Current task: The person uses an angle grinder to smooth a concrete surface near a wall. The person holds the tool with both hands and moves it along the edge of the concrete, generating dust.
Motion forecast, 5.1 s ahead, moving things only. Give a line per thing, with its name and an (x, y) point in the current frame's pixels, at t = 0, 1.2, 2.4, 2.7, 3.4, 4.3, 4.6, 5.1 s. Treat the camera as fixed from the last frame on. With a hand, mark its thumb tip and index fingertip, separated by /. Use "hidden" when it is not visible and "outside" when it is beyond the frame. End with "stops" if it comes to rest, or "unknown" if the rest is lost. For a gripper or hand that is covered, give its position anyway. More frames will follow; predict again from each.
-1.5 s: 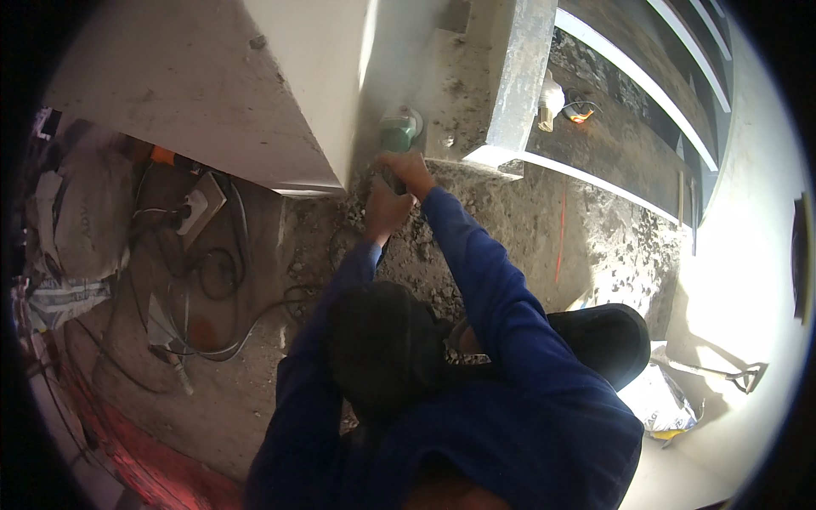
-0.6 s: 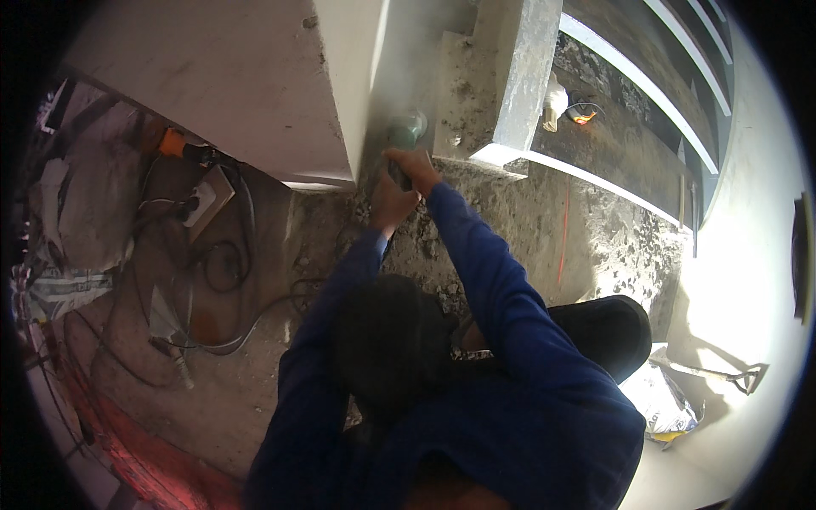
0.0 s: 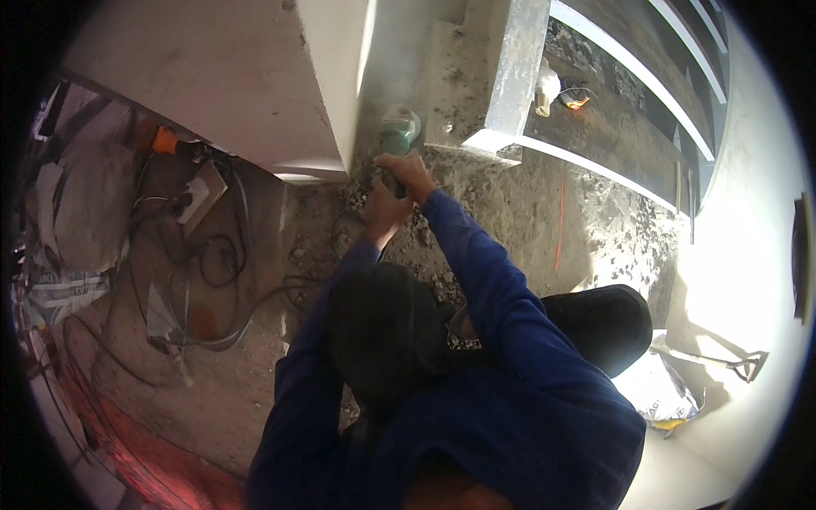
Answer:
green angle grinder: (396, 142) (398, 140) (387, 143) (395, 115) (398, 83) (405, 73) (405, 60) (403, 61)
left hand: (414, 191)/(379, 180) (414, 187)/(379, 171) (408, 191)/(373, 178) (412, 161)/(379, 137) (413, 123)/(383, 114) (425, 106)/(389, 97) (425, 89)/(388, 79) (424, 96)/(390, 85)
right hand: (378, 158)/(382, 162) (378, 154)/(382, 154) (370, 162)/(380, 160) (376, 129)/(388, 131) (379, 91)/(383, 96) (382, 81)/(393, 70) (382, 68)/(395, 59) (382, 68)/(407, 51)

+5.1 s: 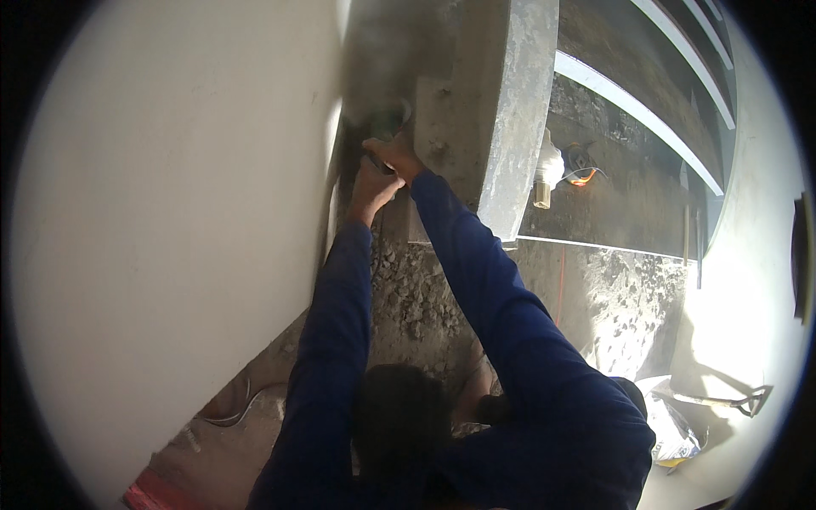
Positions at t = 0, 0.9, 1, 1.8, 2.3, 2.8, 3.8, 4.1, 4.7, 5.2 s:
green angle grinder: (385, 130) (378, 214) (374, 231) (377, 299) (377, 290) (383, 272) (363, 276) (366, 255) (370, 202) (366, 161)
left hand: (409, 173)/(373, 158) (400, 270)/(367, 238) (400, 288)/(367, 256) (381, 358)/(355, 329) (385, 355)/(360, 325) (379, 336)/(353, 306) (77, 297)/(34, 297) unknown
right hand: (362, 142)/(389, 115) (355, 232)/(383, 225) (354, 250)/(377, 239) (358, 313)/(365, 301) (359, 306)/(364, 295) (366, 279)/(372, 267) (356, 290)/(353, 277) (358, 264)/(351, 262) (358, 207)/(353, 206) (359, 153)/(354, 153)

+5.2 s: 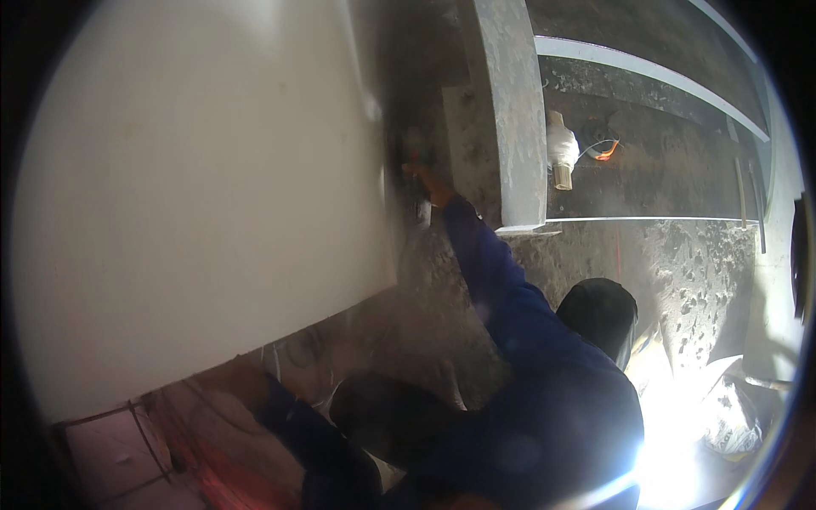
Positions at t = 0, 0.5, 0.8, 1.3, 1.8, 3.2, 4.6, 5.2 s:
green angle grinder: (416, 172) (414, 147) (414, 145) (432, 192) (434, 255) (470, 288) (502, 291) (496, 270)
left hand: (202, 322)/(168, 328) (198, 329)/(161, 333) (195, 330)/(158, 332) (190, 318)/(147, 312) (163, 325)/(145, 284) (479, 352)/(472, 325) (457, 316)/(458, 285) (455, 282)/(453, 262)
right hand: (407, 167)/(405, 167) (403, 136)/(403, 138) (404, 140)/(405, 138) (415, 206)/(416, 194) (423, 265)/(422, 255) (462, 303)/(468, 290) (501, 277)/(495, 278) (494, 259)/(490, 258)

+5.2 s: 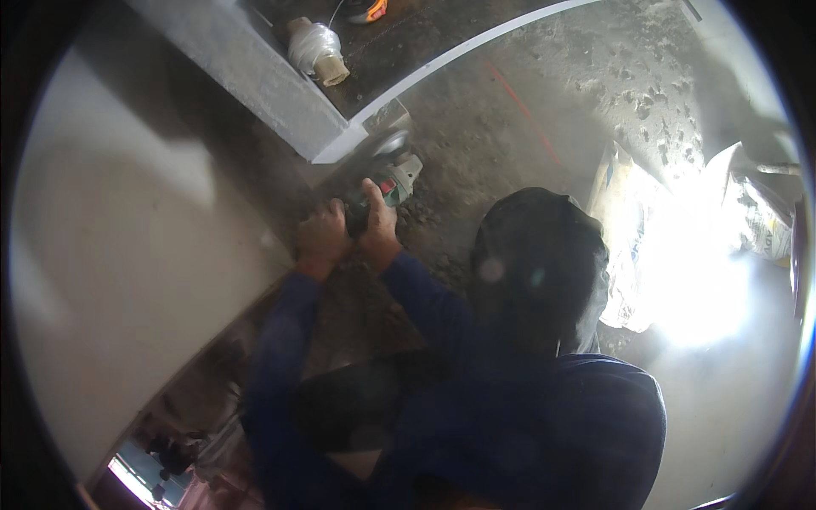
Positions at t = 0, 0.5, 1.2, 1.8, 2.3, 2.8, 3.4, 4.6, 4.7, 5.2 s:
green angle grinder: (381, 191) (384, 178) (376, 177) (377, 180) (380, 174) (380, 177) (380, 173) (385, 170) (383, 176) (382, 178)
left hand: (349, 228)/(335, 212) (351, 210)/(341, 198) (347, 218)/(334, 201) (348, 209)/(340, 191) (350, 200)/(342, 183) (347, 199)/(335, 179) (353, 215)/(338, 193) (348, 207)/(340, 193) (347, 206)/(338, 192) (350, 215)/(340, 194)
right hand: (367, 184)/(370, 183) (371, 168)/(374, 167) (361, 174)/(360, 173) (349, 188)/(359, 172) (360, 172)/(356, 171) (367, 168)/(357, 172) (365, 172)/(362, 169) (354, 196)/(369, 159) (353, 189)/(362, 172) (351, 201)/(365, 165)

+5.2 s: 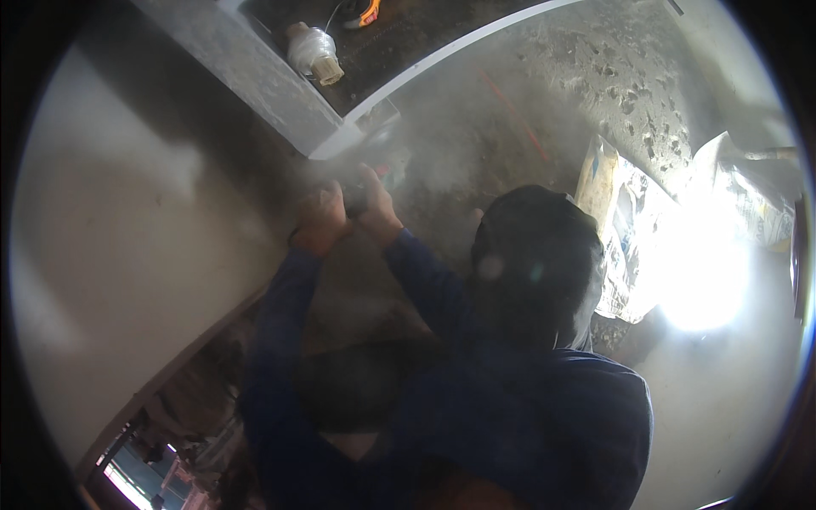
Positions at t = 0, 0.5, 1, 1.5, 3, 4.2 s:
green angle grinder: (375, 176) (367, 184) (349, 192) (359, 184) (358, 185) (376, 173)
left hand: (344, 211)/(335, 191) (333, 219)/(326, 208) (327, 231)/(309, 218) (330, 226)/(314, 206) (328, 201)/(317, 191) (338, 195)/(331, 180)
right hand: (345, 198)/(359, 164) (336, 212)/(350, 174) (322, 207)/(331, 192) (340, 180)/(336, 181) (346, 178)/(331, 177) (341, 188)/(352, 156)

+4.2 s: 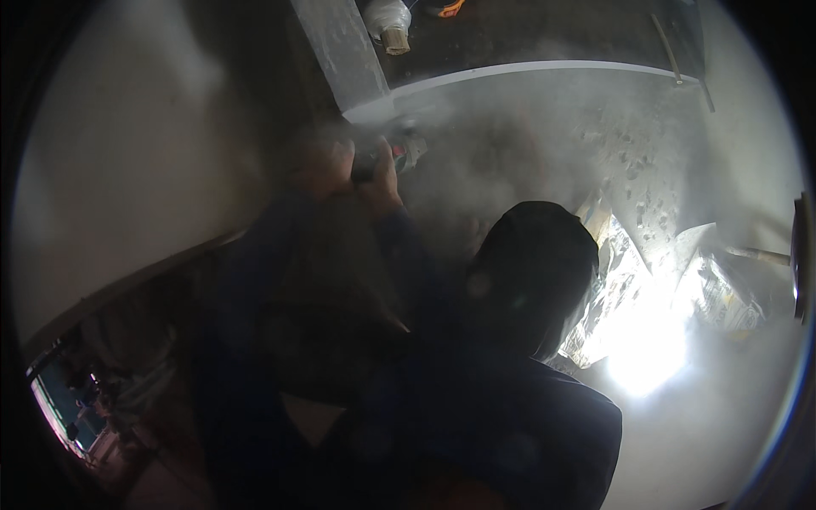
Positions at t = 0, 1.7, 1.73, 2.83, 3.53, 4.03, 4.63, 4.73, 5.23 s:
green angle grinder: (390, 156) (339, 185) (342, 187) (404, 174) (410, 154) stops
left hand: (347, 164)/(345, 147) (366, 252)/(365, 243) (364, 253)/(364, 244) (425, 184)/(440, 182) (406, 152)/(422, 143) (421, 142)/(433, 136) (405, 141)/(417, 134) (403, 142)/(415, 136) (397, 145)/(408, 138)
right hand: (354, 158)/(373, 132) (334, 215)/(339, 170) (341, 214)/(341, 169) (418, 188)/(406, 160) (423, 167)/(411, 143) (424, 166)/(421, 137) (413, 164)/(409, 139) stops

